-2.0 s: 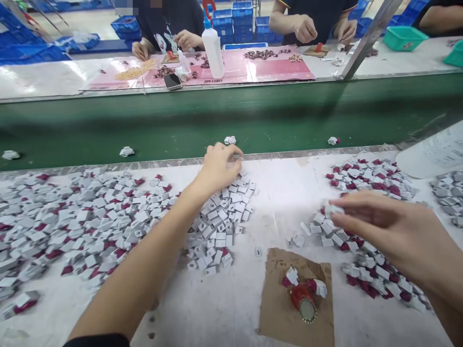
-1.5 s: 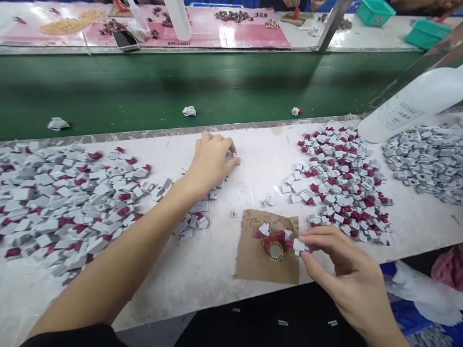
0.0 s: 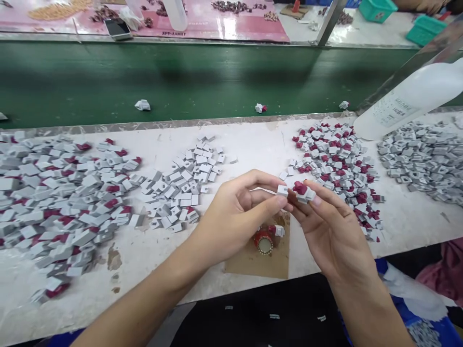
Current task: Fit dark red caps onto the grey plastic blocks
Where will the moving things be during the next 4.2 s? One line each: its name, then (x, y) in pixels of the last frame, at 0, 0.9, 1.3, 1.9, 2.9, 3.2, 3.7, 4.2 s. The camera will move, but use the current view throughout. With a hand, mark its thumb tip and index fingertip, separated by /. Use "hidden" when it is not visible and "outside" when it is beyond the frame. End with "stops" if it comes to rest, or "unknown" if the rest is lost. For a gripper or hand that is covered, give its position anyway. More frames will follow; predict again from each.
grey block with dark red cap: hidden (223, 123) (201, 98) (171, 99) stops
grey block with dark red cap: (260, 108) (260, 108) (221, 95) (291, 221) (281, 252) (277, 250) (298, 228) (305, 183)
small grey plastic block: hidden hidden hidden hidden (244, 186) (246, 188) (263, 194) (282, 187)
left hand: (294, 198)/(285, 189) (233, 139)/(232, 136) (204, 105)/(202, 106) (222, 145)/(222, 149) (255, 192)/(251, 186) (257, 193)/(252, 196) (276, 202)/(266, 199) (298, 193)/(287, 187)
right hand: (310, 192)/(306, 184) (254, 133)/(245, 119) (230, 109)/(225, 109) (296, 224)/(290, 217) (287, 251)/(281, 249) (285, 252)/(278, 253) (302, 226)/(300, 225) (308, 188)/(306, 187)

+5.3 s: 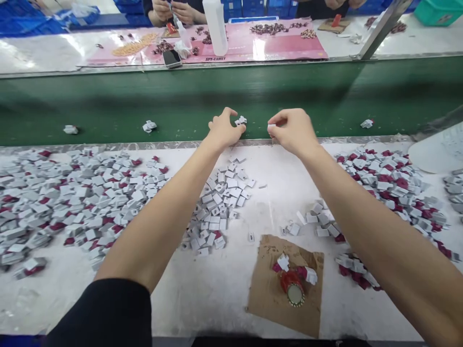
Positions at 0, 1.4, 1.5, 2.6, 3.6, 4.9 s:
grey block with dark red cap: (241, 121) (90, 134) stops
grey block with dark red cap: (272, 128) (324, 326) (323, 324) (354, 253) (265, 123) (245, 152)
grey block with dark red cap: (367, 123) (367, 123) (367, 123) (367, 123) (284, 124) outside
small grey plastic block: hidden (285, 224) (285, 224) (319, 232) hidden hidden
left hand: (245, 133)/(242, 124) (292, 229)/(287, 222) (293, 229)/(288, 223) (343, 248)/(325, 230) (263, 128)/(260, 123) (263, 226)/(265, 223)
right hand: (271, 130)/(265, 129) (323, 313)/(317, 317) (322, 313)/(317, 317) (352, 239)/(347, 235) (279, 126)/(273, 122) (328, 306)/(326, 306)

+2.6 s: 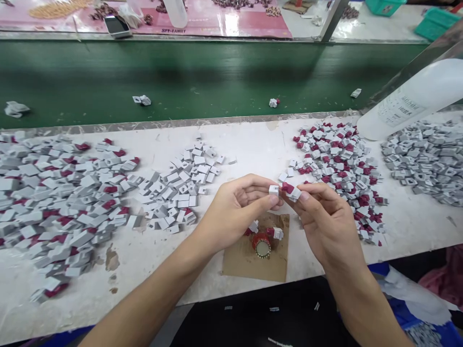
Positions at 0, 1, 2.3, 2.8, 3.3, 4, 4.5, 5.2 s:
grey block with dark red cap: (291, 191) (229, 99) (79, 96) stops
grey block with dark red cap: (274, 102) (249, 100) (278, 266) (279, 260) (278, 260) (308, 203) (292, 183) (214, 78)
grey block with dark red cap: (356, 93) (356, 93) (356, 93) (356, 93) (356, 93) (356, 93) (356, 93) (254, 97)
small grey plastic block: hidden hidden (231, 198) (240, 193) (250, 194) (283, 195) hidden hidden
left hand: (291, 197)/(282, 189) (230, 107)/(226, 101) (232, 199)/(235, 198) (241, 198)/(242, 194) (254, 199)/(255, 194) (290, 203)/(288, 194) (287, 194)/(286, 191) (217, 121)/(221, 117)
right hand: (301, 190)/(298, 190) (246, 104)/(240, 101) (286, 252)/(285, 254) (284, 259)/(279, 255) (285, 256)/(279, 254) (309, 200)/(307, 199) (289, 191)/(288, 190) (251, 103)/(246, 100)

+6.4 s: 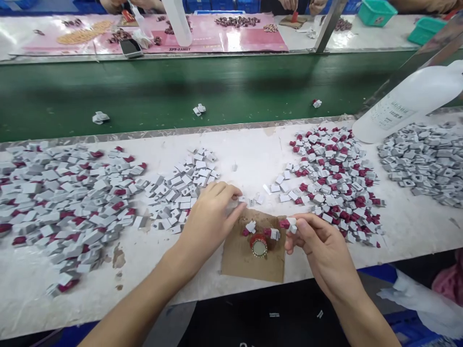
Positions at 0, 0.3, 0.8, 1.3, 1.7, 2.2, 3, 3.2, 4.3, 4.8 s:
grey block with dark red cap: (289, 225) (289, 219) (274, 216) (267, 249) (265, 256) (264, 255) (289, 212) (282, 211) hidden (176, 108)
grey block with dark red cap: (317, 103) (317, 103) (317, 103) (317, 103) (317, 103) (317, 103) (317, 103) (317, 103) (233, 111) (263, 193)
small grey plastic block: (242, 200) (269, 217) (262, 212) (237, 202) (243, 203) (248, 203) (282, 205) (279, 207) hidden hidden
left hand: (239, 202)/(240, 202) (281, 221)/(272, 216) (278, 217)/(278, 214) (245, 204)/(245, 198) (252, 207)/(251, 203) (258, 208)/(255, 202) (290, 211)/(289, 204) (290, 214)/(289, 207) (225, 121)/(232, 106) (260, 192)/(266, 196)
right hand: (295, 218)/(287, 224) (297, 210)/(285, 215) (278, 225)/(278, 214) (277, 253)/(271, 245) (278, 260)/(272, 258) (277, 259)/(271, 259) (305, 208)/(303, 206) (298, 211)/(297, 207) (229, 107)/(235, 111) (267, 199)/(262, 191)

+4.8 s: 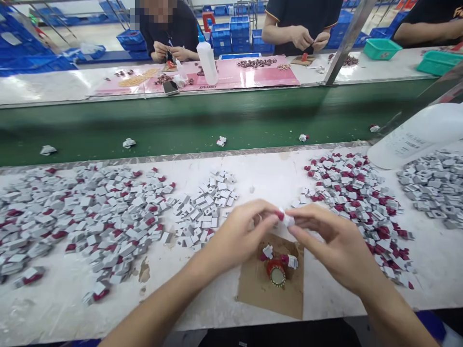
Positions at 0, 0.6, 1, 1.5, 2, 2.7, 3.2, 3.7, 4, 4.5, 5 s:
grey block with dark red cap: (286, 219) (292, 292) (290, 286) (317, 235) (312, 222) (298, 225) (242, 173) (240, 138) (236, 145) stops
grey block with dark red cap: (303, 138) (303, 138) (303, 138) (303, 138) (303, 138) (303, 138) (303, 138) (255, 135) (306, 207) (298, 274) (299, 284)
small grey plastic block: hidden hidden (251, 213) (280, 212) (294, 214) hidden hidden hidden hidden hidden hidden
small grey plastic block: hidden hidden hidden hidden hidden hidden hidden hidden hidden (248, 188) (254, 204)
left hand: (280, 216)/(286, 219) (233, 196)/(239, 196) (252, 217)/(256, 213) (284, 218)/(281, 212) (302, 219)/(304, 213) (303, 234)/(298, 227) (248, 178)/(250, 171) (241, 145)/(238, 140) (238, 164)/(245, 155) (242, 192)/(248, 188) (255, 205)/(257, 208)
right hand: (288, 224)/(282, 215) (299, 291)/(291, 290) (294, 286)/(287, 286) (319, 234)/(317, 227) (314, 221)/(311, 215) (304, 231)/(303, 226) (271, 170)/(261, 162) (255, 139)/(250, 134) (309, 214)/(309, 209) (300, 276)/(301, 269) (304, 282)/(299, 271)

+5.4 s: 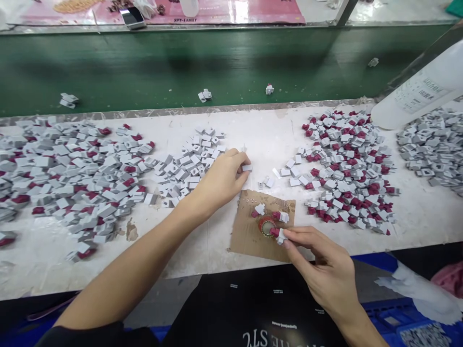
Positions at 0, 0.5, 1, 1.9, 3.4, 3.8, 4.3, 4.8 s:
grey block with dark red cap: (279, 234) (305, 220) (315, 181) (208, 94) (229, 86) stops
grey block with dark red cap: (269, 90) (269, 90) (269, 90) (222, 94) (302, 229) (286, 232) (281, 231) (326, 190)
small grey plastic block: (246, 168) (269, 170) (294, 179) hidden hidden hidden hidden hidden
small grey plastic block: hidden hidden hidden hidden (249, 171) (242, 181) (254, 183) (293, 178)
left hand: (246, 172)/(250, 171) (272, 177)/(271, 172) (310, 189)/(298, 182) (208, 102)/(207, 95) (254, 172)/(243, 173) (254, 184)/(249, 181) (263, 184)/(257, 185) (303, 181)/(297, 180)
right hand: (286, 243)/(280, 239) (304, 226)/(308, 222) (318, 188)/(322, 185) (224, 94)/(212, 87) (308, 223)/(301, 223) (292, 236)/(287, 236) (287, 238)/(281, 239) (334, 192)/(335, 190)

